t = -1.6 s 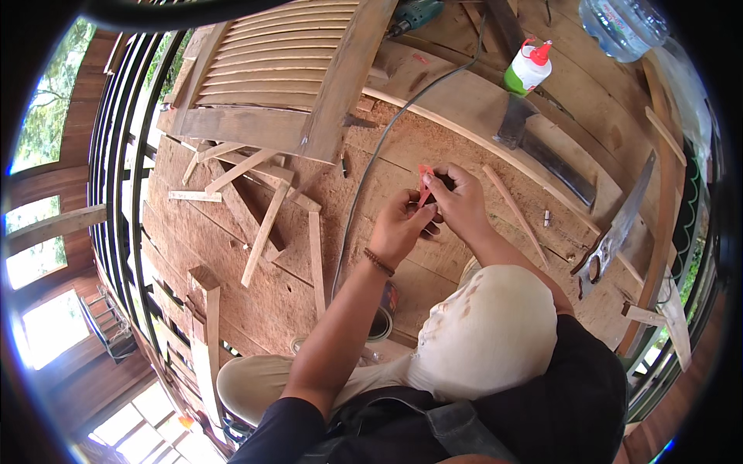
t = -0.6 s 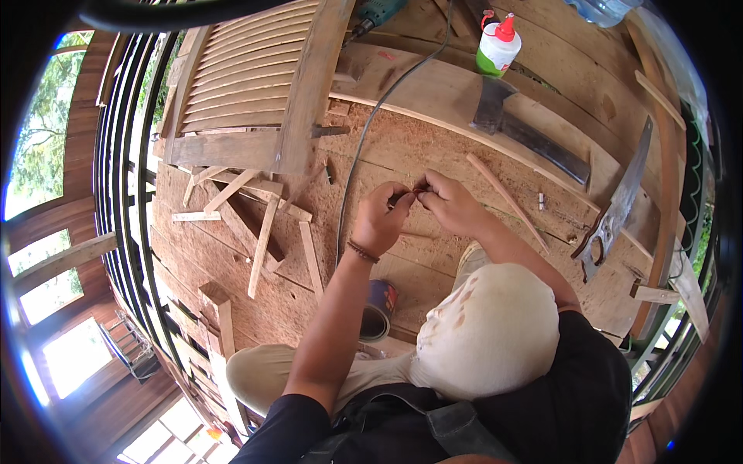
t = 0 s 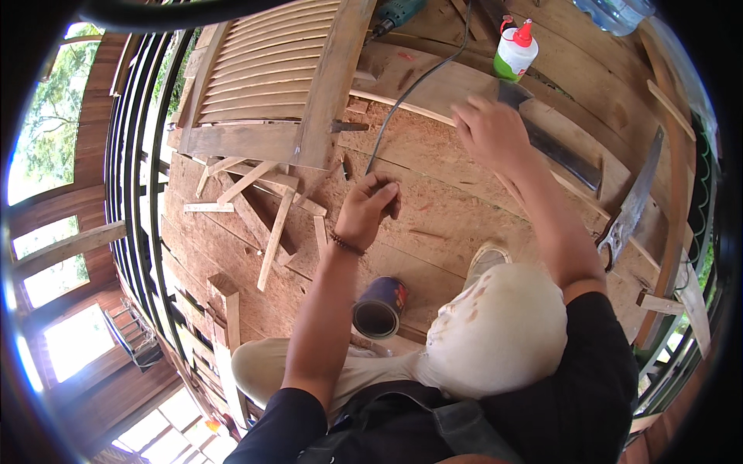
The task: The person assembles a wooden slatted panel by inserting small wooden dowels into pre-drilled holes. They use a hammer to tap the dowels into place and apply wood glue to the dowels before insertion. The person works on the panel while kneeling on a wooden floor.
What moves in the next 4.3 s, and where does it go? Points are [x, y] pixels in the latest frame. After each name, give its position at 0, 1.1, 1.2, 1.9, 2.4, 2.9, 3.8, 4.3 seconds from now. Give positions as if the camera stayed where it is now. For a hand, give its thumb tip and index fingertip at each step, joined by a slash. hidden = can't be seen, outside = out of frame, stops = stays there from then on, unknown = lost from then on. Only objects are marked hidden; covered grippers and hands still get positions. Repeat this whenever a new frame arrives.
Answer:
small wooden dowel: hidden [392, 181] [384, 190] [351, 148] [349, 147] stops
left hand: [394, 188]/[399, 185] [386, 178]/[388, 170] [375, 177]/[377, 172] [341, 149]/[358, 139] [345, 152]/[351, 145] [344, 150]/[359, 139] [300, 187]/[302, 182] [269, 122]/[267, 120]
right hand: [460, 122]/[462, 121] [403, 186]/[398, 188] [396, 187]/[395, 189] [351, 152]/[359, 150] [359, 156]/[365, 155] [354, 154]/[363, 154] stops

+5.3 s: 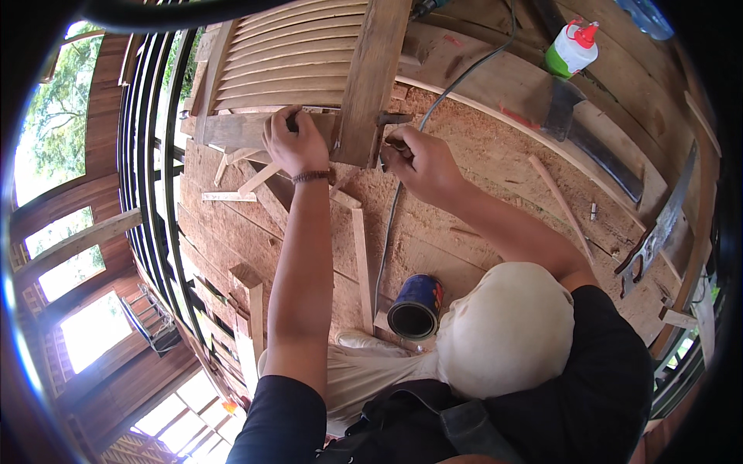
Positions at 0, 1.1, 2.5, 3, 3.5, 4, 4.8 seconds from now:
red utility knife: [519, 118] [519, 118] [411, 144] [406, 133] [399, 138] [402, 141] [407, 134]
right hand: [391, 151]/[390, 143] [463, 149]/[465, 143] [410, 149]/[401, 143] [404, 140]/[415, 131] [394, 145]/[404, 139] [403, 150]/[403, 139] [391, 140]/[394, 130]

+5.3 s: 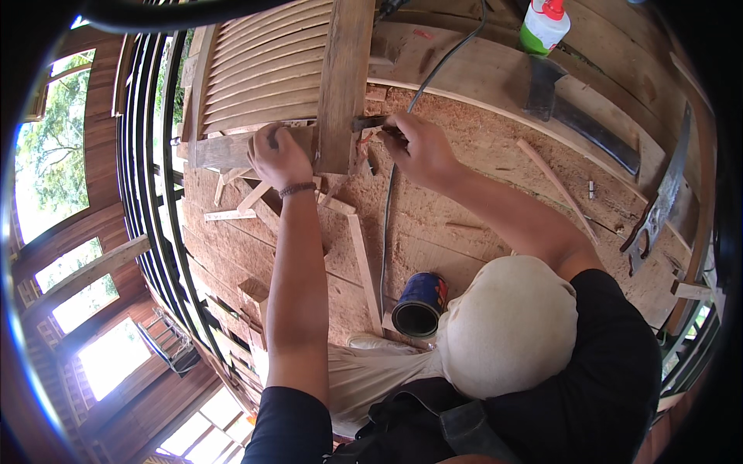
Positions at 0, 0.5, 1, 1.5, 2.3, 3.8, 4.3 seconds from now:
white and green glue bottle with red nozzle: [543, 28] [543, 28] [543, 28] [543, 28] [540, 24] [446, 153] [445, 156]
small wooden dowel: [370, 135] [357, 143] [363, 146] [367, 143] [372, 157] [366, 169] hidden
left hand: [277, 131]/[277, 127] [274, 130]/[272, 124] [359, 170]/[371, 164] [366, 153]/[376, 155] [368, 166]/[375, 168] [366, 166]/[371, 162] [429, 159]/[442, 146]
right hand: [382, 138]/[390, 132] [368, 152]/[365, 137] [374, 146]/[368, 135] [385, 141]/[382, 133] [527, 36]/[559, 15] [444, 185]/[446, 138] [445, 168]/[442, 135]

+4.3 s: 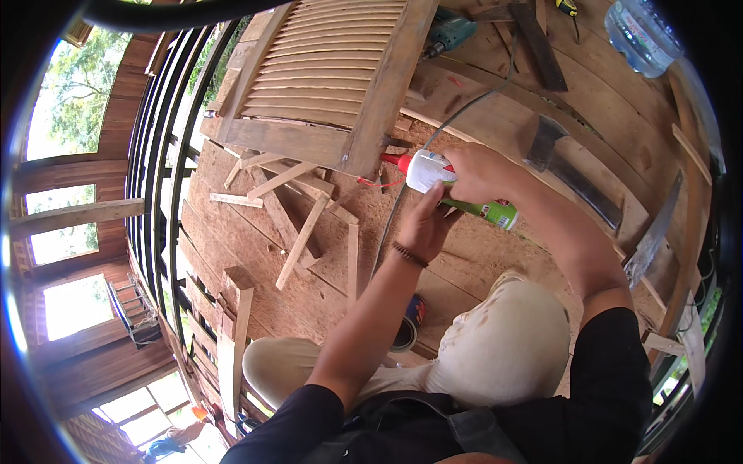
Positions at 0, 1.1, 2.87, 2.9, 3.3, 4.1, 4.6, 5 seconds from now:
white and green glue bottle with red nozzle: [450, 186] [449, 191] [710, 179] [700, 173] [553, 144] [479, 151] [466, 153] [465, 156]
left hand: [437, 184]/[449, 177] [447, 186]/[454, 175] [407, 201]/[414, 196] [406, 202]/[412, 197] [424, 202]/[432, 200] [374, 177]/[392, 176] stops
right hand: [448, 195]/[451, 168] [470, 215]/[489, 201] [661, 168]/[662, 129] [659, 169]/[663, 130] [568, 168]/[584, 142] [485, 172]/[499, 144] [474, 170]/[486, 145] [472, 179]/[487, 151]

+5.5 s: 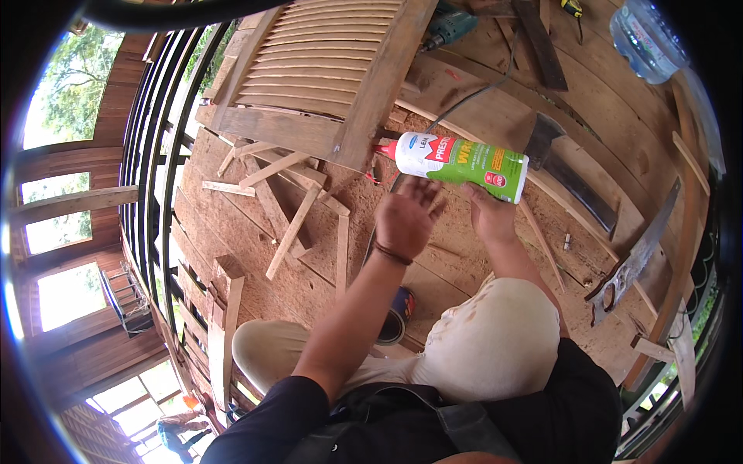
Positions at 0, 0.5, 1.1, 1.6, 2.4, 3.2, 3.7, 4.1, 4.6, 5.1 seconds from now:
white and green glue bottle with red nozzle: [459, 161] [461, 165] [452, 176] [451, 175] [452, 178] [452, 187] [446, 191] stops
left hand: [400, 188]/[421, 171] [444, 172]/[450, 157] [425, 187]/[431, 166] [444, 182]/[455, 166] [443, 182]/[454, 166] [446, 189]/[451, 176] [440, 193]/[443, 180] [436, 195]/[438, 182] [432, 190]/[436, 178] [437, 193]/[437, 176]
right hand: [465, 187]/[477, 161] [488, 194]/[499, 165] [475, 210]/[488, 182] [473, 207]/[489, 177] [472, 209]/[489, 182] [471, 218]/[485, 198] [461, 223]/[474, 201] [458, 222]/[467, 200] [463, 217]/[474, 198] [461, 218]/[474, 199]

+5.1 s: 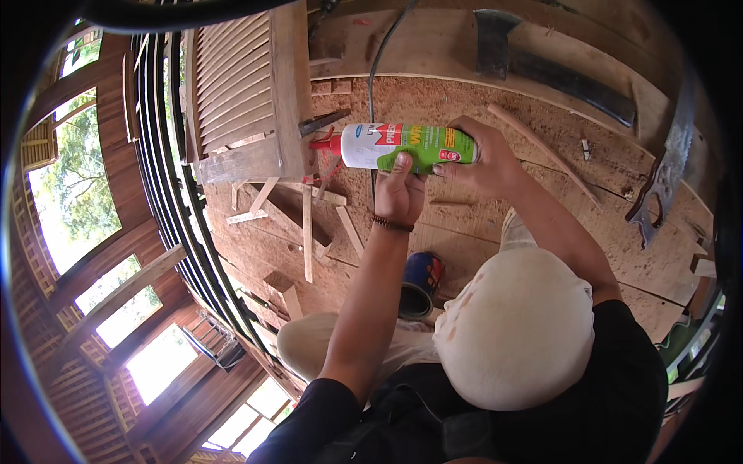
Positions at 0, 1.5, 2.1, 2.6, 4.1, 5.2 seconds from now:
white and green glue bottle with red nozzle: [406, 147] [408, 135] [399, 107] [399, 107] [533, 130] [519, 96]
thin wooden stick: [450, 204] [450, 204] [450, 204] [426, 172] [401, 146] [416, 153]
left hand: [404, 154]/[400, 134] [435, 149]/[418, 123] [417, 158]/[400, 141] [433, 190]/[432, 180] [408, 157]/[414, 151] [423, 165]/[422, 164]
right hand: [440, 171]/[449, 143] [489, 163]/[493, 140] [461, 172]/[462, 164] [465, 142]/[467, 138] [554, 151]/[528, 96] [549, 107]/[504, 71]

